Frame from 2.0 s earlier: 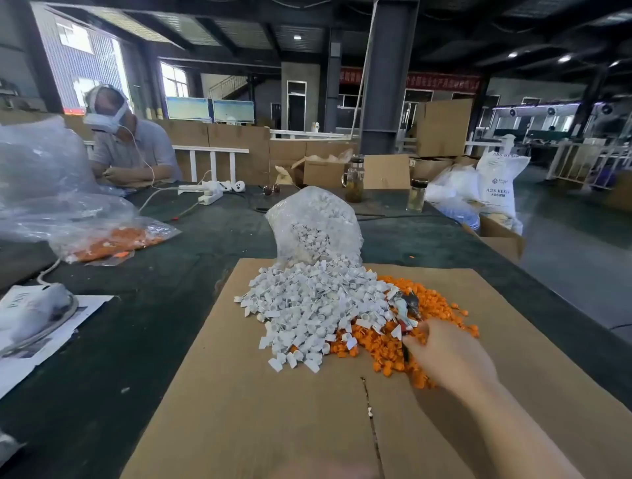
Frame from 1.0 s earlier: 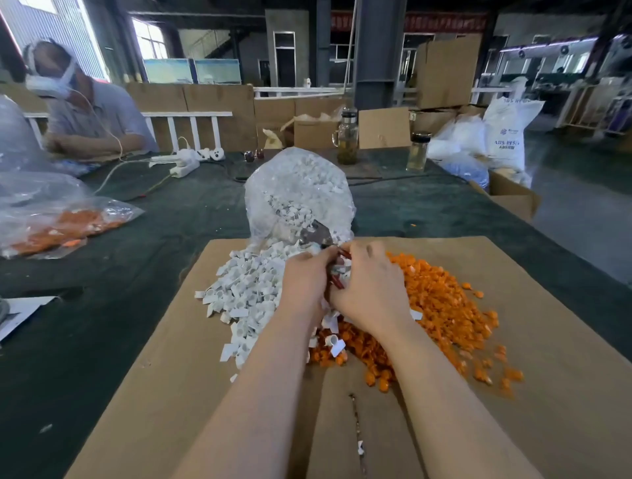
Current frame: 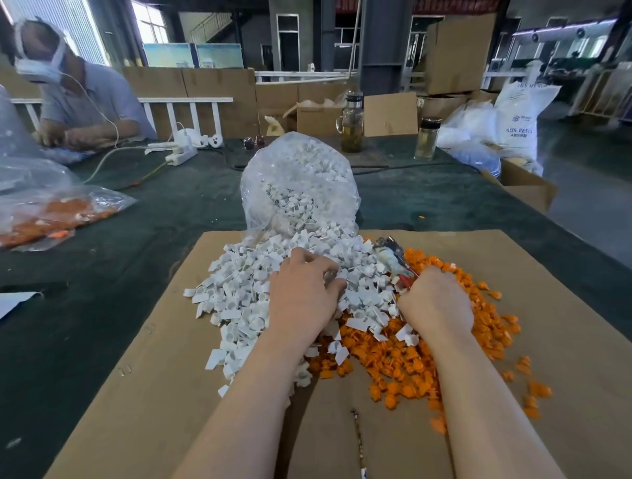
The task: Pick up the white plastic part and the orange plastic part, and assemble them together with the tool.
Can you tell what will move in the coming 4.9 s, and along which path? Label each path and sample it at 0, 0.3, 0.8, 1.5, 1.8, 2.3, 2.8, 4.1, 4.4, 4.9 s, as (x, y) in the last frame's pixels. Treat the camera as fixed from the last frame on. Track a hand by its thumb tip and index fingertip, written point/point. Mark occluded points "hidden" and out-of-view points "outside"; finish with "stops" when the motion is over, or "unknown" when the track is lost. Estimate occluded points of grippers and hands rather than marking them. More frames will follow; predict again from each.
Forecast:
red-handled pliers wrapped in tape: (395, 263) (393, 266) (388, 232) (383, 220) (378, 221) (378, 223) (367, 228) (355, 250) (355, 229) (352, 230)
white plastic part: hidden hidden (317, 271) (340, 262) (341, 262) (339, 258) (341, 254) (310, 247) (330, 254) (337, 259)
orange plastic part: hidden hidden hidden (360, 257) (360, 254) (353, 254) (352, 252) (319, 246) (336, 257) (343, 259)
left hand: (343, 274)/(336, 263) (339, 274)/(334, 273) (338, 266)/(331, 274) (348, 260)/(342, 262) (350, 262)/(345, 264) (347, 263)/(342, 259) (351, 259)/(345, 253) (316, 247)/(312, 244) (333, 254)/(328, 254) (339, 259)/(338, 258)
right hand: (410, 295)/(424, 283) (412, 297)/(415, 299) (385, 257)/(386, 271) (363, 251)/(363, 246) (357, 253)/(360, 246) (354, 253)/(358, 248) (355, 256)/(359, 247) (355, 286)/(360, 286) (347, 259)/(350, 263) (345, 257)/(351, 260)

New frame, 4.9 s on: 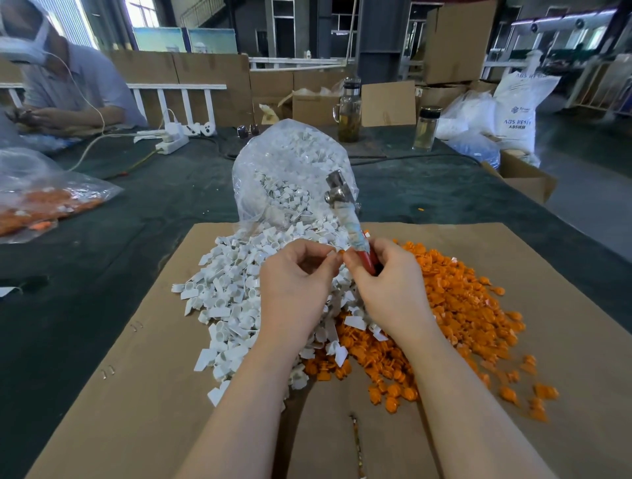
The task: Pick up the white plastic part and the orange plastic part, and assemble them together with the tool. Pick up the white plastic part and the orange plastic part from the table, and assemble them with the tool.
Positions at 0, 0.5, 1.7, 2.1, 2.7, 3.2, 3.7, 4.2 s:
red-handled pliers wrapped in tape: (351, 222) (345, 247) (352, 239) (401, 243) (404, 259) (404, 260) (403, 244) (392, 225)
white plastic part: (335, 254) (294, 234) (219, 238) (166, 261) (50, 312) stops
orange plastic part: (341, 254) (302, 234) (210, 231) (159, 254) (47, 305) stops
white plastic part: hidden hidden hidden hidden hidden hidden (306, 252) (319, 252)
left hand: (336, 253)/(335, 252) (297, 235)/(295, 233) (213, 236)/(208, 238) unknown
right hand: (343, 251)/(349, 255) (344, 282)/(355, 276) (360, 267)/(367, 277) (410, 267)/(419, 278) (417, 287)/(424, 287) (421, 291)/(428, 290) (408, 268)/(421, 272) (389, 254)/(390, 254)

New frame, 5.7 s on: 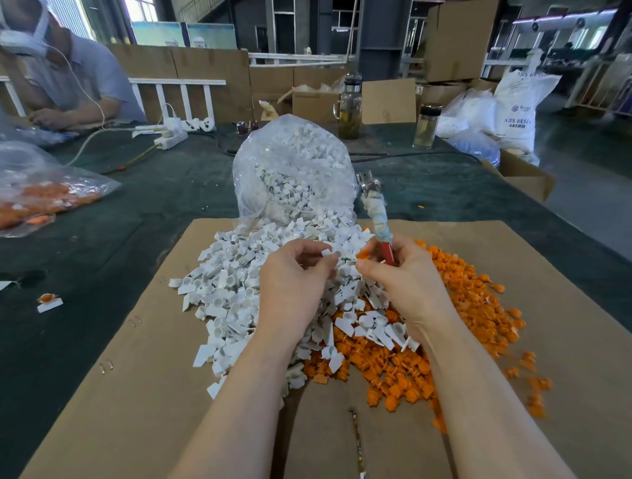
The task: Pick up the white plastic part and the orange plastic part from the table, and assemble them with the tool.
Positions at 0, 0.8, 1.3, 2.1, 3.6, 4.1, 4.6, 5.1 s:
red-handled pliers wrapped in tape: (377, 216) (366, 218) (357, 218) (351, 228) (342, 247) (418, 244) (408, 258) (399, 257)
white plastic part: (328, 253) (333, 249) (336, 246) (316, 242) (263, 227) (184, 260) (113, 289) (113, 289)
orange plastic part: (363, 253) (347, 246) (346, 245) (325, 241) (257, 218) (178, 258) (107, 294) (107, 294)
left hand: (337, 251)/(330, 246) (340, 255)/(334, 251) (344, 250)/(337, 243) (321, 238)/(319, 238) (257, 226)/(254, 224) unknown
right hand: (353, 259)/(362, 250) (348, 244)/(355, 243) (347, 245)/(352, 239) (346, 265)/(352, 265) (354, 275)/(358, 280) (427, 276)/(436, 282) (420, 285)/(432, 286) (415, 287)/(420, 289)

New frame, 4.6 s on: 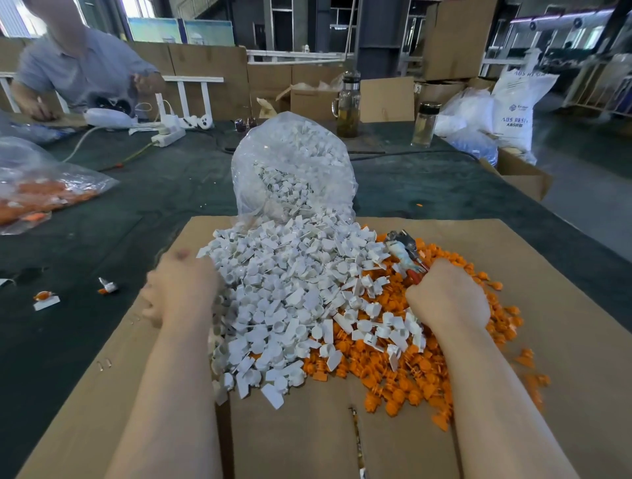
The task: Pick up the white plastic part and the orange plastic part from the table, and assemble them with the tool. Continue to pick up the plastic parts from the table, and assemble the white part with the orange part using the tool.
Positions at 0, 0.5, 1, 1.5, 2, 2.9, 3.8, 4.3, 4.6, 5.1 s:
red-handled pliers wrapped in tape: (407, 256) (398, 255) (390, 206) (381, 205) (371, 211) (381, 203) (360, 212) (354, 211) (361, 209) (350, 213)
white plastic part: hidden (245, 248) (327, 256) (342, 251) (346, 250) (332, 243) (343, 244) (336, 243) (328, 241) (324, 238)
orange plastic part: hidden hidden hidden hidden hidden (353, 239) (353, 244) (349, 246) (339, 243) (335, 238)
left hand: (192, 266)/(185, 253) (254, 250)/(258, 226) (348, 254)/(359, 236) (360, 256)/(355, 234) (353, 256)/(351, 230) (341, 240)/(325, 242) (351, 245)/(346, 240) (348, 240)/(340, 240) (337, 243)/(332, 243) (333, 239)/(328, 237)
right hand: (418, 283)/(431, 284) (414, 285)/(419, 287) (367, 236)/(370, 235) (351, 242)/(357, 241) (352, 235)/(354, 248) (354, 239)/(362, 224) (349, 246)/(365, 227) (351, 252)/(357, 226) (349, 241)/(358, 225) (341, 245)/(344, 230)

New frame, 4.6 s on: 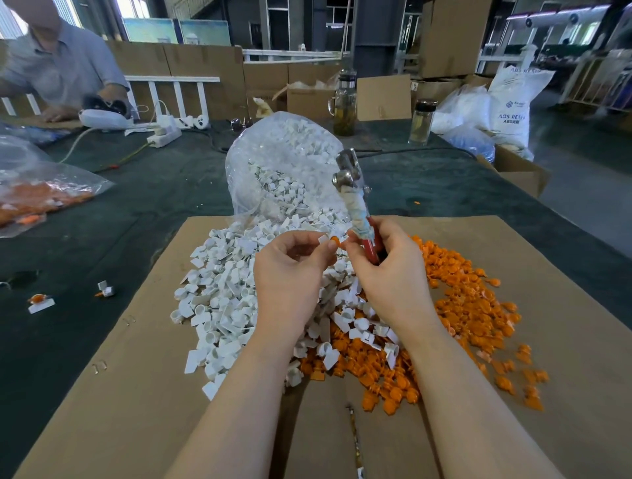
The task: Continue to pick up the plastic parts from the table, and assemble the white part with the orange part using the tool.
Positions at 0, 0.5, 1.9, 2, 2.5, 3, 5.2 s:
red-handled pliers wrapped in tape: (357, 206) (345, 211) (346, 214) (349, 212) (346, 220) (339, 245) (408, 256)
white plastic part: (324, 239) (320, 236) (326, 239) (327, 238) (315, 235) (288, 226) (114, 264)
orange plastic part: (335, 241) (331, 236) (335, 241) (337, 240) (326, 237) (298, 226) (112, 258)
left hand: (333, 241)/(327, 241) (328, 237)/(324, 235) (333, 241)/(328, 240) (336, 241)/(330, 239) (322, 236)/(318, 236) (296, 228)/(292, 227) (264, 241)/(243, 236)
right hand: (345, 239)/(354, 223) (337, 243)/(340, 228) (337, 244)/(341, 240) (339, 242)/(342, 242) (337, 254)/(342, 251) (336, 286)/(339, 271) (417, 283)/(429, 284)

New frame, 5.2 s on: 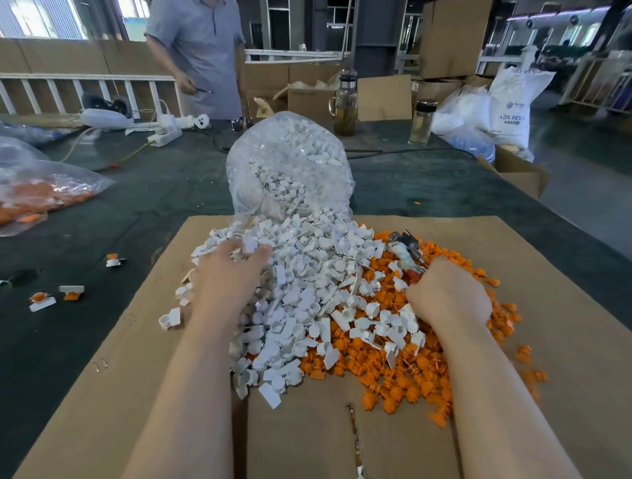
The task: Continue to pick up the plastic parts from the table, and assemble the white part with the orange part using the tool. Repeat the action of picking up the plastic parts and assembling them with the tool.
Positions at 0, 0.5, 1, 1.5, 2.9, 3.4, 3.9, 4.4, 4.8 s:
red-handled pliers wrapped in tape: (408, 256) (404, 256) (389, 222) (355, 223) (319, 270) (349, 222) (353, 213) (352, 214) (361, 207)
white plastic part: hidden hidden (311, 255) (335, 261) (287, 243) (297, 239) (315, 239) (334, 243) (333, 241)
orange plastic part: hidden hidden hidden hidden hidden (346, 255) (341, 244) (344, 246) (346, 242)
left hand: (265, 240)/(244, 236) (291, 262)/(295, 256) (349, 259)/(332, 246) (349, 264)/(344, 251) (290, 229)/(286, 229) (302, 251)/(303, 222) (322, 237)/(318, 224) (339, 244)/(340, 239) (340, 244)/(334, 237)
right hand: (417, 283)/(429, 284) (415, 283)/(425, 289) (380, 254)/(385, 250) (351, 260)/(350, 253) (326, 283)/(336, 279) (348, 252)/(353, 259) (341, 244)/(348, 244) (346, 249)/(355, 255) (344, 242)/(349, 246)

